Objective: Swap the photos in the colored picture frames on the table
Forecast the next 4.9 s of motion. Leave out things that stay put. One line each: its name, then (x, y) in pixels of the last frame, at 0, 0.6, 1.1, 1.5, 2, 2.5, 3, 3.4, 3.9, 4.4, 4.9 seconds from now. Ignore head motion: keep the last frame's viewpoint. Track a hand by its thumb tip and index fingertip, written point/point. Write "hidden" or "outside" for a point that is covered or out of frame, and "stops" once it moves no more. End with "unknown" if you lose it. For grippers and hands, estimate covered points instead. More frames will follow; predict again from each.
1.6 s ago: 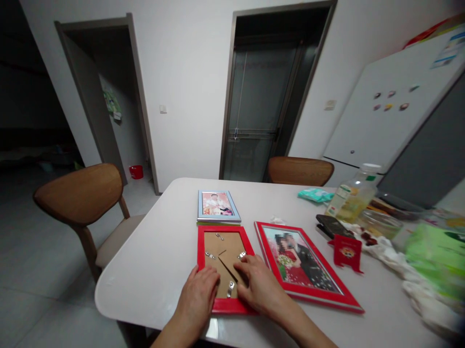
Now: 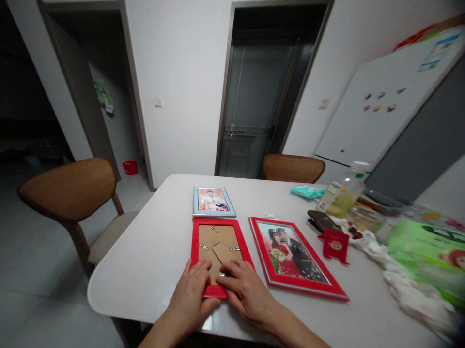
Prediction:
red picture frame with purple photo: (220, 254) (220, 254) (220, 254) (220, 254) (221, 260) (240, 245) (285, 237) (293, 245) stops
light blue picture frame: (213, 200) (213, 200) (213, 200) (213, 200) (213, 200) (213, 200) (213, 200) (213, 200) (214, 199) (197, 218) (214, 245)
pink wedding photo with cream backing sheet: (212, 200) (212, 200) (212, 200) (212, 200) (212, 200) (212, 200) (212, 200) (212, 200) (213, 198) (197, 217) hidden
left hand: (217, 300)/(214, 283) (215, 300)/(215, 278) (213, 300)/(215, 281) (212, 302)/(215, 281) (211, 311)/(213, 282) (242, 292)/(232, 281) (276, 271)/(269, 255) (276, 276)/(271, 258) (214, 223)/(217, 210) (216, 237)/(221, 224) (197, 239)/(190, 221)
right hand: (226, 289)/(217, 287) (211, 255)/(204, 251) (207, 252)/(197, 250) (214, 228)/(215, 230) (222, 222)/(220, 226) (232, 252)/(222, 248) (302, 237)/(298, 224) (313, 244)/(306, 235) (236, 230)/(234, 219) (223, 219)/(223, 220) (228, 291)/(209, 268)

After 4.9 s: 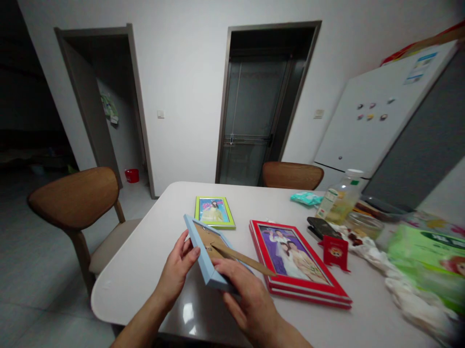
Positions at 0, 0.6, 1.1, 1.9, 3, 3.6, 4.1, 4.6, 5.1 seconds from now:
light blue picture frame: (214, 250) (218, 267) (220, 268) (220, 268) (220, 268) (220, 268) (220, 268) (220, 268) (224, 271)
brown backing board with stand: (217, 248) (218, 266) (218, 265) (218, 265) (218, 265) (220, 267) (216, 260) (191, 249) (165, 262)
left hand: (198, 244)/(192, 228) (193, 273)/(190, 251) (194, 276)/(192, 252) unknown
right hand: (228, 295)/(210, 272) (199, 310)/(191, 293) (233, 255)/(228, 259) (200, 261)/(200, 265) (214, 244)/(211, 236) (217, 290)/(211, 271) (223, 271)/(215, 258) (232, 255)/(230, 243) (246, 261)/(242, 242)

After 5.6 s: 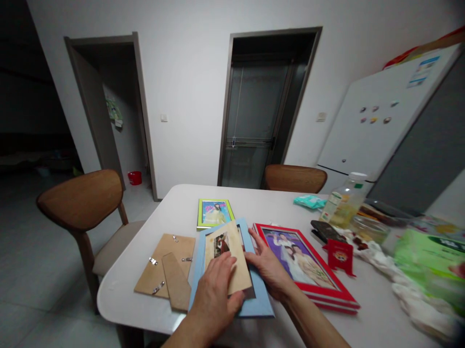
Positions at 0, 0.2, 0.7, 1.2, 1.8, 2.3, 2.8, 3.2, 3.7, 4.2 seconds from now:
pink wedding photo with cream backing sheet: (227, 258) (214, 253) (206, 266) (209, 268) (197, 235) (233, 270) (227, 268) stops
left hand: (237, 294)/(241, 263) (209, 265)/(213, 245) (183, 282)/(182, 273) (197, 298)/(201, 270) (192, 252)/(192, 238) (207, 297)/(204, 269) (207, 298)/(210, 278) (208, 296)/(212, 279) (204, 295)/(210, 282) (205, 290)/(212, 282)
right hand: (242, 251)/(246, 229) (250, 256)/(251, 234) (249, 268)/(246, 264) (231, 265)/(225, 251) (217, 250)/(216, 244) (247, 255)/(237, 242) (241, 253)/(237, 245) (238, 255)/(237, 250) (236, 261)/(235, 259) (234, 270)/(232, 258)

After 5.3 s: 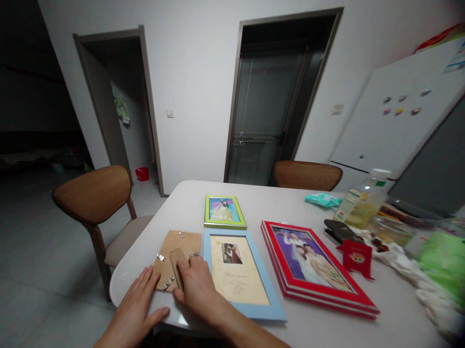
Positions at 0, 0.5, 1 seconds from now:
brown backing board with stand: (176, 261) (204, 249) (233, 263)
left hand: (162, 305)/(161, 276) (189, 281)/(189, 253) (219, 288)/(223, 279)
right hand: (177, 290)/(178, 267) (225, 274)/(213, 259) (251, 285)/(239, 272)

